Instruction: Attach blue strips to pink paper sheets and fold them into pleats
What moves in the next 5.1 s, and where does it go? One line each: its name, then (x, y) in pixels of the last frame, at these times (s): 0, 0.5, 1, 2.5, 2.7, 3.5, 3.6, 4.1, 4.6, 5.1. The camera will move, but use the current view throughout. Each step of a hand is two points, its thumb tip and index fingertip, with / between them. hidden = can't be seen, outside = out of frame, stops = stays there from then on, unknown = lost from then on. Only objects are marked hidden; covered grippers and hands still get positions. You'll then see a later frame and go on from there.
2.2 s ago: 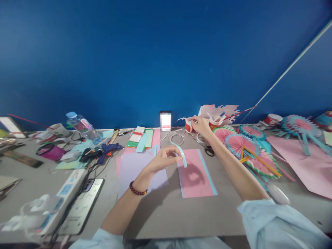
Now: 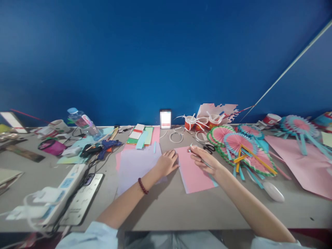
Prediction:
long light-blue paper strip: (200, 159) (192, 162) (185, 166) (183, 167) (183, 166) (184, 167) (185, 167) (184, 167) (188, 168) (190, 170)
left hand: (178, 165)/(179, 155) (185, 182)/(182, 168) (180, 179)/(180, 170) (178, 179)/(180, 170) (178, 179)/(180, 169) (172, 177)/(177, 172) (170, 175)/(177, 171) (168, 169)/(176, 165) stops
right hand: (191, 148)/(191, 151) (186, 158)/(187, 160) (178, 163)/(183, 165) (177, 165)/(181, 166) (178, 165)/(181, 166) (179, 166)/(183, 166) (180, 165)/(183, 166) (179, 165)/(183, 166) (180, 165)/(183, 169) (184, 166)/(188, 171)

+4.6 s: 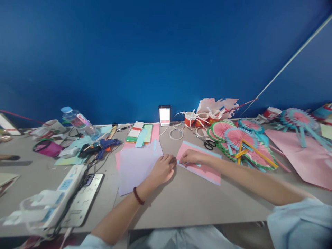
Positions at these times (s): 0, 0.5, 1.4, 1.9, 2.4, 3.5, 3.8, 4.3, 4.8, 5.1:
long light-blue paper strip: (189, 165) (192, 167) (195, 170) (195, 170) (195, 169) (196, 172) (197, 173) stops
left hand: (172, 168)/(177, 163) (171, 168)/(177, 163) (171, 167)/(177, 162) (171, 167)/(178, 162) (177, 171)/(182, 166) (180, 175)/(184, 167) (181, 176)/(184, 167) (181, 176)/(184, 167) (182, 178)/(186, 166) (183, 178)/(187, 166)
right hand: (182, 163)/(185, 166) (186, 163)/(189, 167) (186, 165)/(191, 170) (187, 166)/(191, 169) (187, 167)/(191, 170) (192, 169)/(192, 169) (194, 170)/(194, 169) stops

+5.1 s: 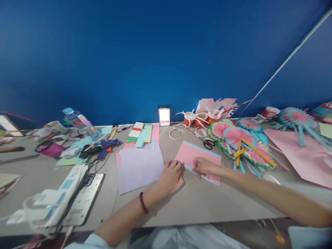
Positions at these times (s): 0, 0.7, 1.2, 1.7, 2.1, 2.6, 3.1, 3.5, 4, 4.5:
pink paper sheet with blue border: (199, 158) (199, 158) (199, 158) (199, 158) (199, 158) (199, 158) (200, 160) (195, 156) (190, 159) (185, 161)
long light-blue paper strip: (197, 173) (196, 172) (197, 172) (196, 172) (193, 171) (193, 171) (197, 172) (194, 168) (189, 171) (185, 174)
left hand: (182, 177)/(186, 165) (187, 182)/(188, 166) (185, 180)/(188, 166) (185, 180)/(188, 166) (185, 179)/(188, 166) (183, 177)/(187, 165) (180, 176)/(181, 164) (173, 165)/(177, 160) (154, 150)/(154, 150) (150, 150)/(153, 154)
right hand: (194, 170)/(194, 169) (198, 172)/(198, 169) (198, 173)/(200, 171) (200, 173)/(202, 171) (197, 176)/(189, 167) (201, 186)/(194, 171) (209, 192)/(205, 175) (208, 182)/(202, 168) (204, 183)/(198, 171) (196, 166)/(192, 165)

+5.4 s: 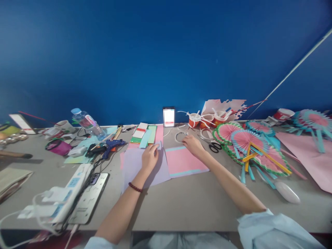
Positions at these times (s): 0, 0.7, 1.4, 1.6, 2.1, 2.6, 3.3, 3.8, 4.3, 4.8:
short light-blue paper strip: (159, 146) (164, 144) (171, 148) (176, 152) (180, 157) (176, 152) (184, 159) (182, 160) (181, 164) (179, 164)
white tape roll: (181, 137) (191, 151) (182, 151) (182, 156) (183, 156) (189, 159) (186, 158) (185, 160) (187, 164) (187, 169)
left hand: (156, 150)/(159, 145) (160, 150)/(160, 151) (169, 155)/(167, 157) (172, 159)/(171, 160) (175, 163)/(175, 163) (172, 158)/(171, 158) (183, 165)/(180, 165) (185, 167)/(181, 168) (178, 160)/(176, 163) (176, 159)/(175, 162)
right hand: (184, 142)/(182, 144) (193, 156)/(190, 156) (185, 161)/(183, 159) (182, 166)/(180, 164) (186, 162)/(183, 156) (186, 161)/(186, 161) (186, 161)/(191, 154) (184, 163)/(188, 157) (189, 159)/(187, 159) (182, 165)/(183, 167)

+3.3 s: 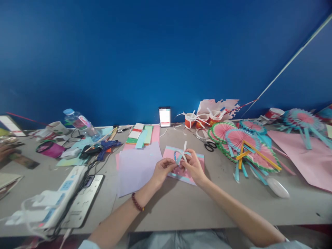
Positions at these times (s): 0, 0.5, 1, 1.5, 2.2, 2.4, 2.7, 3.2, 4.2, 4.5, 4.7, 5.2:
short light-blue paper strip: (179, 158) (176, 159) (175, 163) (174, 164) (172, 160) stops
white tape roll: (180, 158) (180, 159) (182, 163) (181, 168) stops
left hand: (178, 165)/(175, 164) (179, 166)/(176, 167) (173, 160)/(171, 162) (170, 159)/(170, 161) (173, 161)/(173, 163) (173, 161)/(172, 162) (174, 161)/(173, 162) stops
right hand: (180, 161)/(185, 153) (179, 163)/(183, 156) (183, 159)/(182, 158) (177, 165)/(178, 166) stops

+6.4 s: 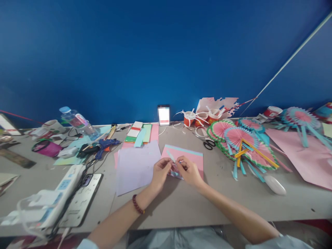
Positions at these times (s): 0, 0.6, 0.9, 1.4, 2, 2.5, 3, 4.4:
left hand: (174, 161)/(173, 163) (172, 160)/(172, 162) (172, 159)/(172, 163) (172, 158)/(174, 163) (174, 160)/(174, 167) (171, 158)/(172, 165) (166, 155)/(169, 158) (167, 156)/(168, 160)

